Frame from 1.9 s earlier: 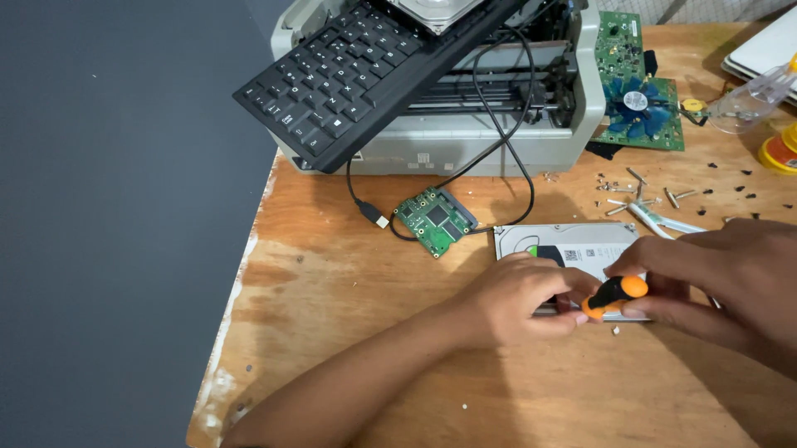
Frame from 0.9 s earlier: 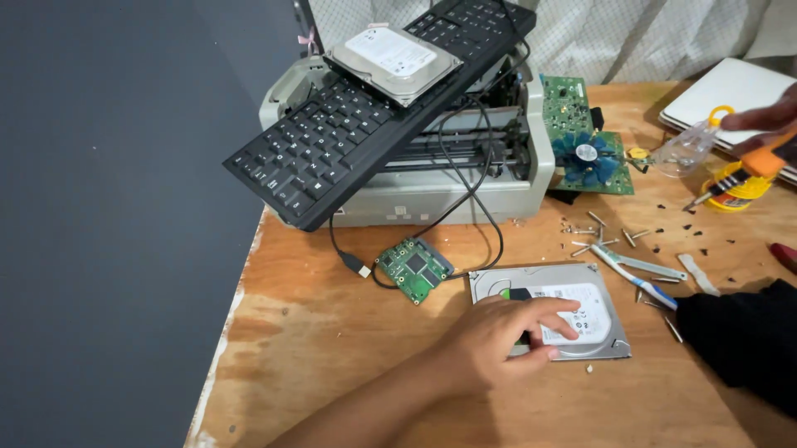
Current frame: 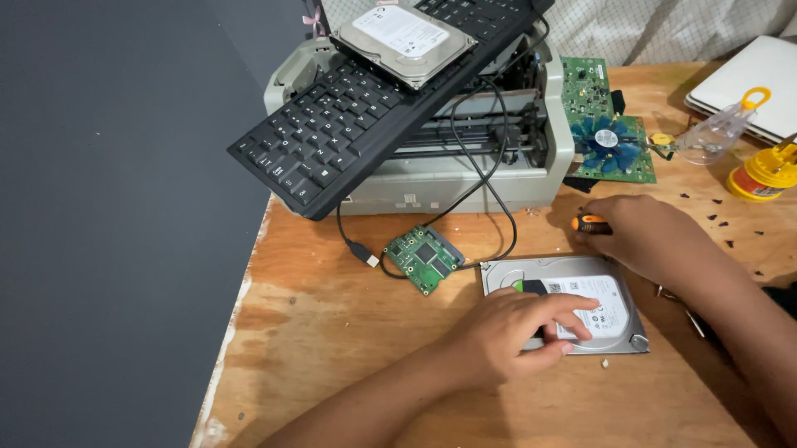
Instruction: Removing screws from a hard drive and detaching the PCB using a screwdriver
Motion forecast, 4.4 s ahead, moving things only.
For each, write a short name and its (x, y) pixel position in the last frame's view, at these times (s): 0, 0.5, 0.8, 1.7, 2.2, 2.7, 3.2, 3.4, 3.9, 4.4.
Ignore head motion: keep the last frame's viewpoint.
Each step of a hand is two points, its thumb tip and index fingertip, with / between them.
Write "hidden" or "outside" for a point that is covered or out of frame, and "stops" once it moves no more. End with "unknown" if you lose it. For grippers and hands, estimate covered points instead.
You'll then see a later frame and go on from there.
orange and black screwdriver: (593, 224) (591, 220) (716, 179) (660, 350) (674, 359) (679, 356) (739, 297) (723, 305) (706, 306) (706, 310)
right hand: (578, 240)/(590, 232) (585, 234)/(595, 224) (666, 193)/(676, 191) (646, 359)/(632, 339) (655, 367)/(643, 351) (656, 362)/(641, 344) (727, 316)/(717, 268) (712, 326)/(710, 283) (694, 327)/(692, 287) (693, 331)/(692, 290)

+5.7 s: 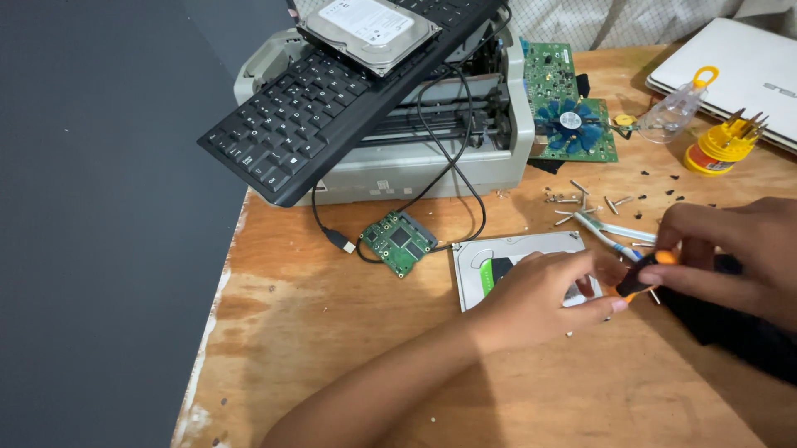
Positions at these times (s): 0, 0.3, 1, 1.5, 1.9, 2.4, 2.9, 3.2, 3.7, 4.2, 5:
orange and black screwdriver: (641, 276) (640, 277) (642, 284) (637, 284) (587, 282) (629, 280) (636, 283) stops
left hand: (619, 305)/(624, 278) (617, 304)/(617, 283) (613, 308)/(621, 277) (614, 309)/(613, 282) (609, 304)/(618, 300) (615, 311)/(615, 278) (612, 309)/(617, 275) (611, 311)/(613, 284) (611, 312)/(614, 284) (614, 310)/(597, 294) (611, 305)/(627, 282)
right hand: (652, 276)/(661, 258) (658, 283)/(640, 251) (645, 292)/(685, 275) (678, 294)/(633, 244) (658, 286)/(608, 245) (630, 289)/(638, 265) (659, 285)/(623, 244) (641, 289)/(666, 269) (664, 301)/(664, 278) (659, 296)/(654, 280) (644, 298)/(634, 267)

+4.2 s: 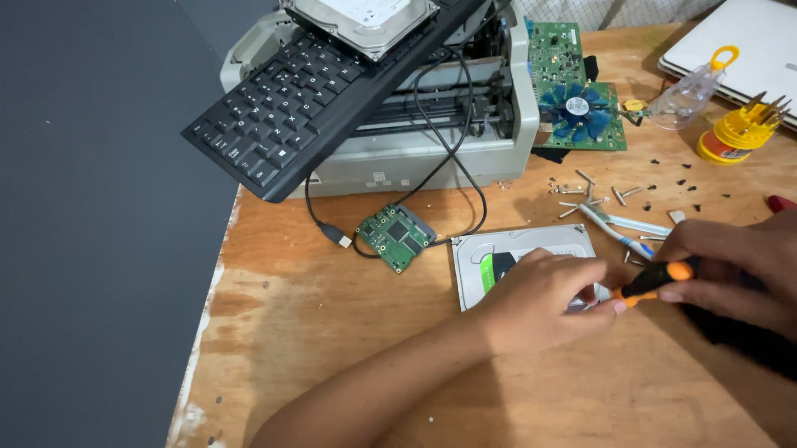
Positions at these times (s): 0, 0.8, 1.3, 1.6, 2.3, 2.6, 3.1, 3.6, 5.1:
orange and black screwdriver: (649, 283) (646, 282) (650, 271) (652, 259) (544, 184) (543, 182) (534, 194) stops
left hand: (623, 310)/(604, 293) (619, 305)/(636, 280) (616, 298)/(620, 292) (589, 268)/(605, 247) (493, 188)/(502, 176) (494, 187)/(503, 177) (494, 187)/(503, 176) (495, 187)/(504, 176) (499, 194)/(511, 181)
right hand: (670, 293)/(664, 276) (653, 295)/(643, 262) (639, 281)/(684, 262) (647, 277)/(632, 239) (547, 177)/(566, 139) (545, 177)/(563, 141) (533, 200)/(545, 162) (534, 200)/(549, 161) (539, 210)/(560, 191)

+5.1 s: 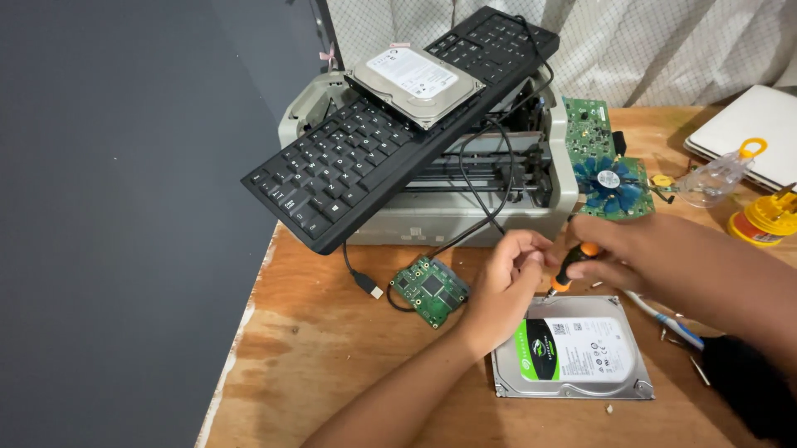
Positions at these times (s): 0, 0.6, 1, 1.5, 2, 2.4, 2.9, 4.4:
orange and black screwdriver: (570, 268) (578, 279) (729, 283) (701, 295) (742, 324) (742, 324) hidden hidden
hard drive with green and white label: (569, 347) (569, 347) (569, 347) (576, 349) (593, 299) (603, 310) (682, 344) (578, 371)
left hand: (537, 259)/(550, 247) (539, 263)/(552, 255) (626, 360)/(621, 293) (614, 419)/(619, 304) (523, 257)/(593, 307) (542, 269)/(636, 295) (643, 314)/(663, 264) (565, 443)/(574, 323)
right hand: (578, 279)/(599, 261) (579, 285)/(603, 264) (740, 295)/(770, 278) (734, 312)/(754, 283) (672, 376)/(629, 366) (661, 377)/(623, 315) (764, 297)/(745, 275) (724, 312)/(688, 275)

